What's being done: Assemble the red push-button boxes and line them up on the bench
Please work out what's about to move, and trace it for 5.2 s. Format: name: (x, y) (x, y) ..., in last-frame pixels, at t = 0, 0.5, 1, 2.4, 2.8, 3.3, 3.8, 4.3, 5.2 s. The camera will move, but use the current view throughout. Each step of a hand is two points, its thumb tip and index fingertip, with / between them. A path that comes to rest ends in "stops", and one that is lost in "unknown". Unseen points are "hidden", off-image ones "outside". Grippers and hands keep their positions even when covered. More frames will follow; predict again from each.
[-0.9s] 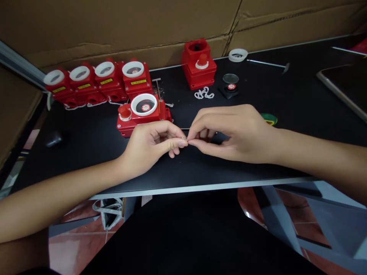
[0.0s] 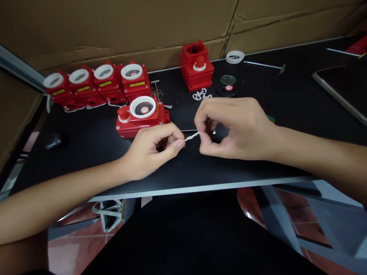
assembled red push-button box: (142, 118) (142, 118) (142, 118) (180, 86) (172, 85) (167, 91) (165, 84) (165, 82) (157, 76)
knotted white cord: (192, 137) (194, 137) (193, 155) (192, 122) (189, 116) (184, 96) (177, 89) (182, 98) (182, 98)
red box base with switch: (198, 79) (198, 79) (198, 79) (198, 79) (198, 79) (198, 79) (198, 79) (198, 79) (190, 111)
red box cover with round hole: (197, 59) (197, 59) (197, 59) (197, 59) (197, 59) (197, 59) (197, 59) (194, 62) (196, 94)
left hand: (189, 143)/(178, 150) (186, 147)/(180, 156) (187, 157)/(192, 157) (163, 87)/(194, 73) (170, 72)/(182, 75) (160, 98)/(177, 77) (167, 100)/(170, 64) (166, 107)/(168, 59) (151, 92)/(156, 43)
right hand: (202, 134)/(205, 136) (201, 130)/(204, 130) (209, 113)/(211, 115) (220, 130)/(221, 134) (209, 125)/(211, 123) (218, 79)/(215, 92) (182, 63)/(185, 77) (188, 69)/(204, 54) (202, 113)/(187, 77)

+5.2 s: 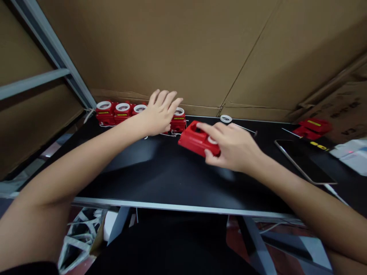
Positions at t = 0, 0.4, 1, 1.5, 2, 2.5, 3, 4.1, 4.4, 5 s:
red box base with switch: (196, 145) (187, 161) (189, 161) (183, 145) (187, 148) (188, 147) stops
red box cover with round hole: (201, 135) (188, 152) (189, 152) (198, 163) (190, 177) (186, 176) (187, 171) stops
left hand: (169, 126)/(181, 102) (175, 156)/(186, 145) (179, 164)/(185, 136) (171, 164)/(181, 132) (167, 157)/(176, 140) (180, 164)/(179, 144) (177, 162)/(180, 146) (174, 160)/(170, 158) stops
right hand: (204, 148)/(197, 124) (192, 166)/(182, 144) (193, 165)/(185, 146) (203, 178)/(194, 155) (193, 188)/(181, 169) (190, 190)/(181, 167) (223, 132)/(223, 133) (228, 125)/(221, 125) (229, 123)/(223, 121) (226, 124)/(222, 122)

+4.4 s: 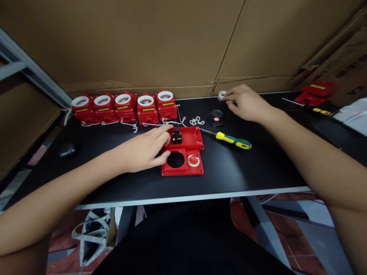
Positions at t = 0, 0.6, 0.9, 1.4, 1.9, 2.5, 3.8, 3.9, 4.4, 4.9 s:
red box cover with round hole: (182, 162) (182, 162) (182, 162) (182, 162) (182, 162) (182, 162) (192, 165) stops
white plastic ring: (224, 95) (221, 96) (221, 98) (222, 99) (267, 154) (217, 148) (184, 161) (184, 160) (187, 158) (187, 158)
left hand: (168, 153)/(164, 150) (168, 152)/(165, 149) (168, 152)/(165, 149) (168, 151)/(165, 148) (170, 151)/(168, 147) (171, 151)/(168, 146) (179, 178)/(174, 155) (181, 177)/(176, 156) (184, 174)/(181, 157) (182, 171)/(180, 159)
right hand: (225, 102)/(218, 101) (221, 104)/(217, 103) (222, 99)/(219, 97) (221, 102)/(220, 94) (270, 158)/(269, 141) (223, 155)/(219, 151) (188, 175)/(181, 157) (188, 174)/(181, 156) (189, 173)/(197, 164) (190, 171)/(195, 162)

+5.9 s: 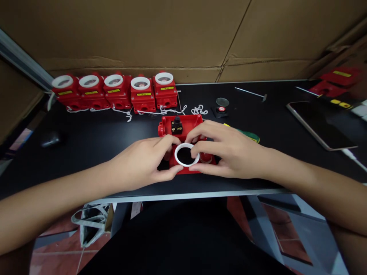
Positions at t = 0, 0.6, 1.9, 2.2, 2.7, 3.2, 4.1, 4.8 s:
left hand: (177, 167)/(177, 152) (176, 166)/(176, 153) (176, 165)/(175, 154) (177, 166)/(173, 159) (173, 168)/(175, 156) (180, 167)/(181, 152) stops
right hand: (190, 169)/(192, 158) (188, 170)/(192, 157) (188, 165)/(190, 157) (184, 166)/(183, 148) (186, 166)/(183, 149) (185, 164)/(183, 149) (196, 164)/(186, 149) (194, 164)/(198, 157)

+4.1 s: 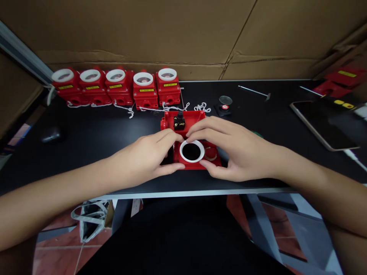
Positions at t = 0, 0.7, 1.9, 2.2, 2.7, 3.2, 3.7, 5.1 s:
right hand: (199, 161)/(189, 147) (197, 162)/(201, 155) (199, 164)/(195, 150) (196, 163)/(201, 156) stops

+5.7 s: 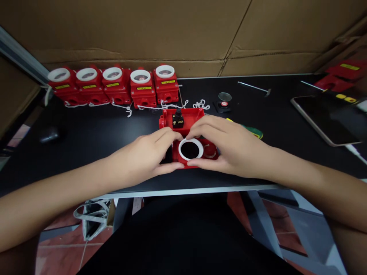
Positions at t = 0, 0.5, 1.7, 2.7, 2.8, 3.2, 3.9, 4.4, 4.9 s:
left hand: (185, 163)/(181, 145) (186, 164)/(179, 146) (183, 163)/(180, 146) (186, 163)/(179, 146) (186, 163)/(179, 146) (186, 164)/(179, 145) (185, 163)/(180, 146) (187, 164)/(180, 146) (191, 168)/(180, 145)
right hand: (188, 163)/(187, 143) (198, 160)/(180, 145) (195, 159)/(183, 139) (191, 163)/(185, 142) (189, 163)/(185, 140) (195, 161)/(184, 144) (195, 162)/(183, 143) (189, 165)/(184, 138) (192, 164)/(183, 140)

